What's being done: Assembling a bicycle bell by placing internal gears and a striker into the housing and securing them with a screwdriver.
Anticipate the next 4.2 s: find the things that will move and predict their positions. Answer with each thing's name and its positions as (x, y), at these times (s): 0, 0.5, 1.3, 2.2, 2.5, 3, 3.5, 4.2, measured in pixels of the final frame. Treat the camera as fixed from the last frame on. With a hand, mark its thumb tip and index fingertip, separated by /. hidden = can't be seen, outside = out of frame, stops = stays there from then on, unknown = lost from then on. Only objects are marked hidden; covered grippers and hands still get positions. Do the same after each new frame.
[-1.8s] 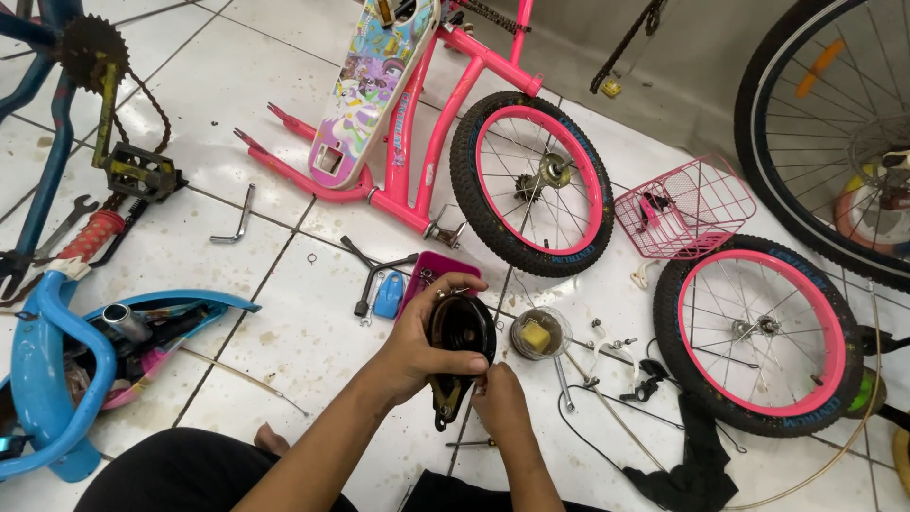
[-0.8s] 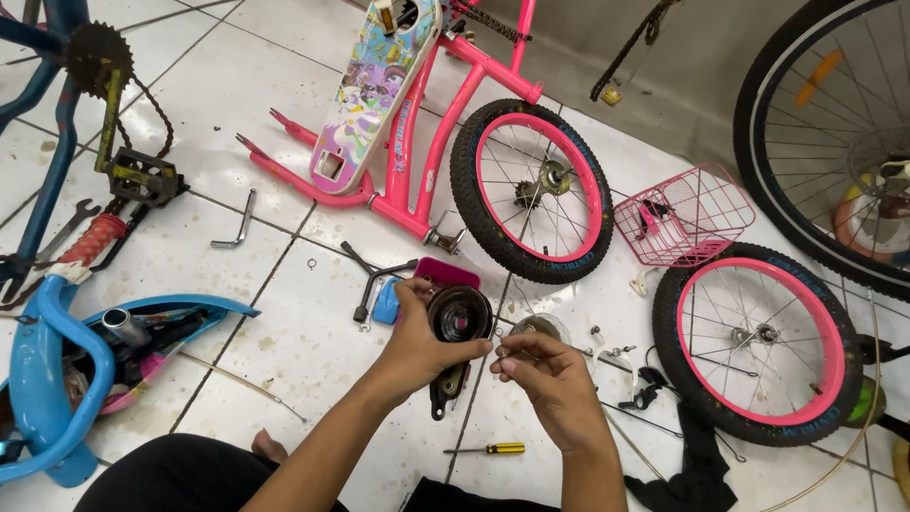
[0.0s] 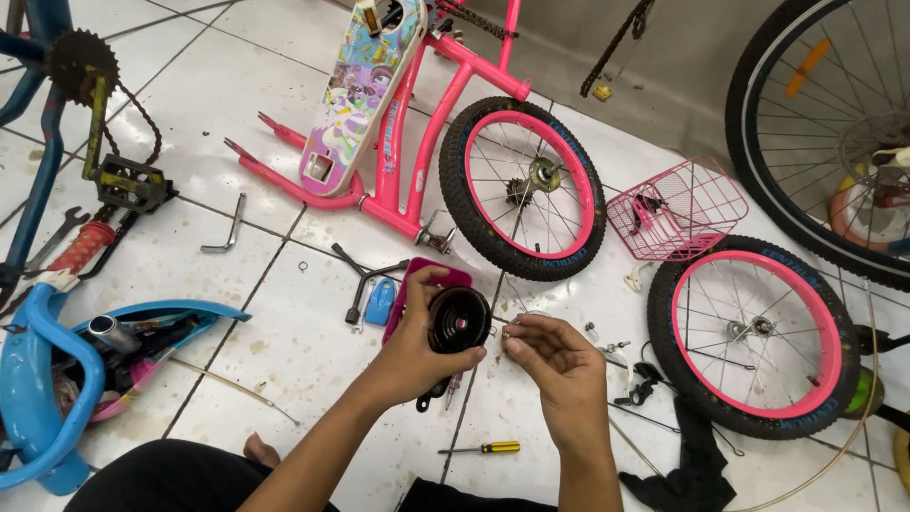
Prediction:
small silver screw: (505, 336) (502, 336) (483, 336) (478, 332) (478, 329) (477, 328) (478, 328) (493, 325)
left hand: (475, 355)/(444, 271) (480, 358)/(469, 337) (476, 340)/(465, 316) (474, 328)/(472, 334) (473, 330)/(475, 330) (472, 330)/(471, 329) (478, 350)/(471, 321) (479, 350)/(466, 326)
right hand: (511, 348)/(517, 318) (506, 351)/(516, 320) (484, 350)/(497, 332) (478, 344)/(488, 336) (477, 342)/(487, 331) (477, 340)/(487, 325) (480, 343)/(490, 328) (497, 339)/(506, 319)

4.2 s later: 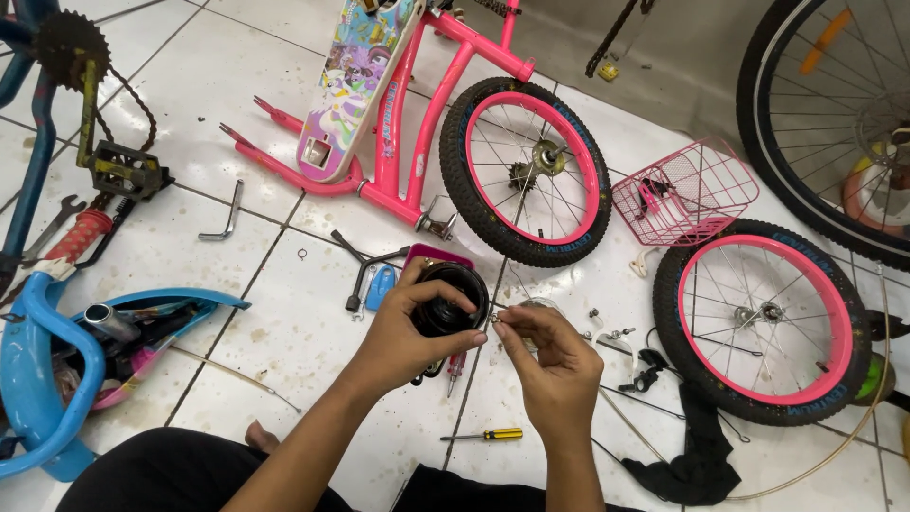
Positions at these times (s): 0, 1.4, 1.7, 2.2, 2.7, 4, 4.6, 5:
left hand: (480, 343)/(467, 320) (477, 340)/(463, 318) (478, 337)/(461, 315) (479, 339)/(462, 318) (479, 340)/(463, 318) (480, 342)/(433, 240) (484, 347)/(441, 245) (484, 346)/(442, 247)
right hand: (499, 333)/(508, 313) (495, 327)/(500, 312) (487, 330)/(490, 315) (491, 324)/(490, 324) (493, 327)/(490, 323) (495, 336)/(499, 320) (499, 341)/(501, 327) (501, 339)/(504, 326)

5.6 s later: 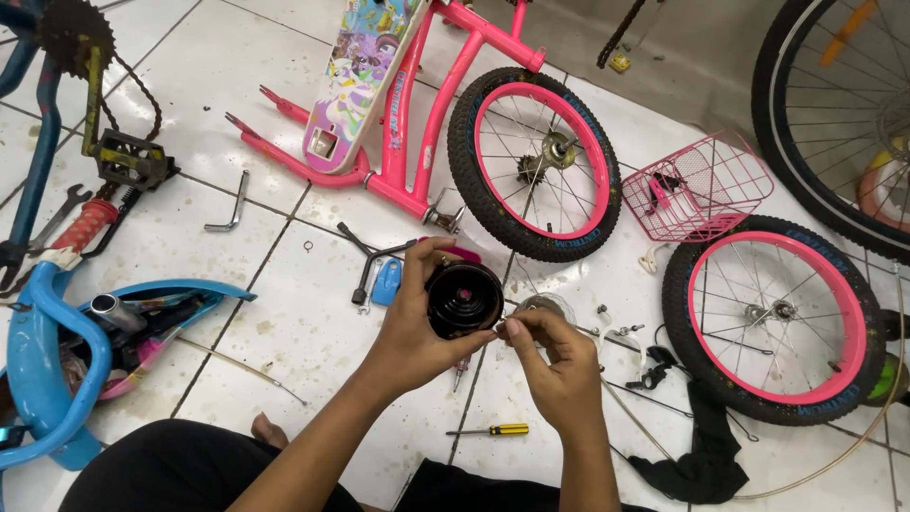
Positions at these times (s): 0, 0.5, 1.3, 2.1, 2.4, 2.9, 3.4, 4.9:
black round bell housing: (464, 299) (461, 293) (453, 292) (448, 286) stops
red-handled screwdriver: (461, 368) (461, 368) (467, 357) (545, 311) (547, 307) (539, 308) (530, 311) (531, 305)
small silver screw: (500, 323) (502, 315) (496, 309) (491, 301) stops
left hand: (490, 338)/(451, 240) (485, 333)/(449, 237) (485, 330)/(453, 243) (476, 323)/(443, 237) stops
right hand: (509, 328)/(504, 326) (515, 342)/(501, 334) (472, 377)/(474, 361) (549, 316)/(545, 299) (547, 317)/(552, 295) (535, 320)/(545, 298) (528, 323)/(542, 302) (530, 316)/(544, 286)

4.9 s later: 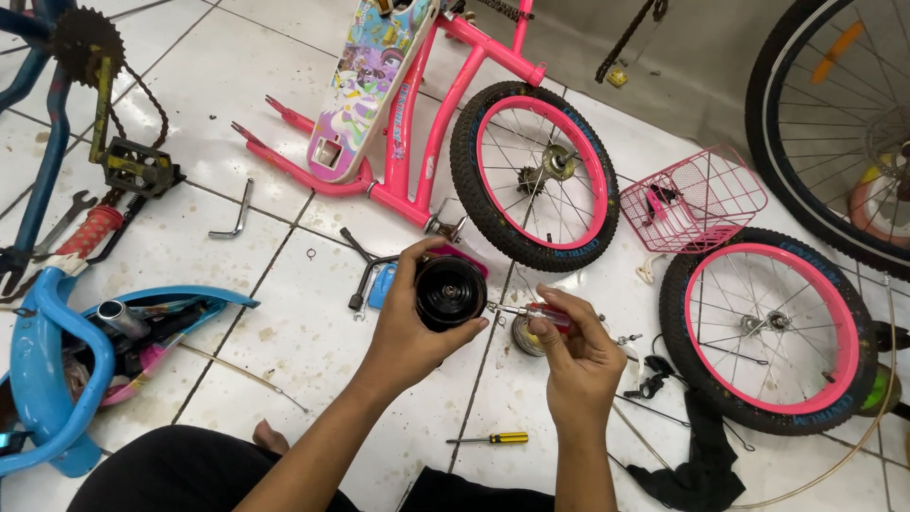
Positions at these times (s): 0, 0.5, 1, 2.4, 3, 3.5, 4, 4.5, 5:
red-handled screwdriver: (535, 313) (536, 315) (531, 315) (532, 316) (525, 322) (532, 318) (532, 318) (473, 367) (476, 364)
left hand: (479, 327)/(444, 241) (477, 325)/(443, 240) (479, 311)/(444, 241) (473, 316)/(440, 243) (457, 307)/(450, 242) (455, 303)/(446, 242) (457, 302)/(445, 241) (460, 303)/(448, 245) (463, 308)/(453, 252)
right hand: (530, 324)/(545, 294) (541, 329)/(542, 294) (533, 327)/(542, 298) (538, 330)/(550, 298) (544, 324)/(547, 312) (540, 333)/(543, 306) (546, 327)/(544, 311) (474, 372)/(484, 377) (502, 329)/(502, 313)

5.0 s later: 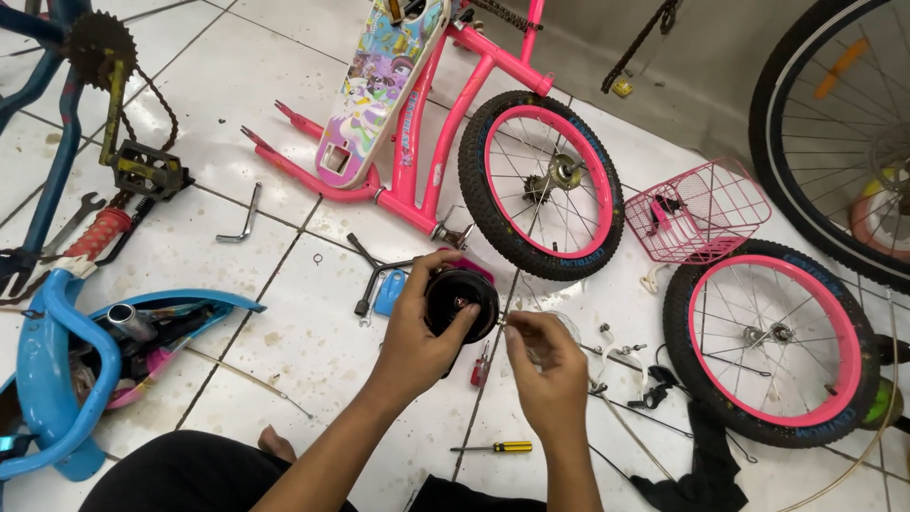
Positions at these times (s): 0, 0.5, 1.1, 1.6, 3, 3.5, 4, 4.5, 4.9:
black round bell housing: (461, 306) (464, 310) (470, 311) (469, 316) (476, 315) (495, 330) (501, 336) (492, 346) (495, 337)
left hand: (470, 314)/(461, 257) (472, 320)/(469, 262) (474, 323)/(470, 253) (479, 324)/(475, 271) (484, 329)/(478, 278) (473, 335)/(498, 302) (483, 351)/(502, 313) (478, 352)/(495, 325) (479, 345)/(490, 314)
right hand: (508, 335)/(508, 319) (500, 343)/(503, 329) (506, 347)/(514, 332) (510, 343)/(513, 332) (515, 339)/(512, 330) (533, 335)/(538, 312) (514, 341)/(514, 328) (506, 341)/(504, 332) (504, 334)/(504, 327)

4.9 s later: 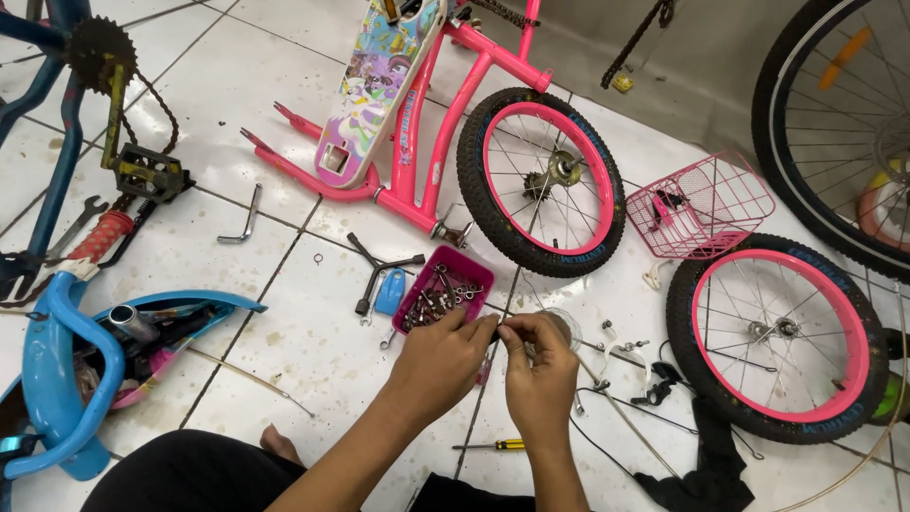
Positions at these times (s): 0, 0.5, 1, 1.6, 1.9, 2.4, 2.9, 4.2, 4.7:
black round bell housing: (493, 336) (494, 338) (484, 327) (512, 308) (516, 294) (525, 296) (544, 321) (519, 323) (500, 317)
left hand: (478, 344)/(488, 313) (474, 351)/(486, 322) (474, 319)/(481, 298) (468, 355)/(473, 348) (477, 348)/(485, 341) (470, 313)/(480, 317) (497, 353)/(511, 341) (503, 334)/(489, 295) (497, 350)/(494, 309)
right hand: (503, 333)/(503, 326) (505, 337)/(501, 328) (511, 334)/(507, 323) (533, 317)/(526, 310) (513, 332)/(518, 297) (519, 329)/(529, 296) (518, 335)/(536, 283) (487, 347)/(509, 291) (527, 347)/(517, 311)

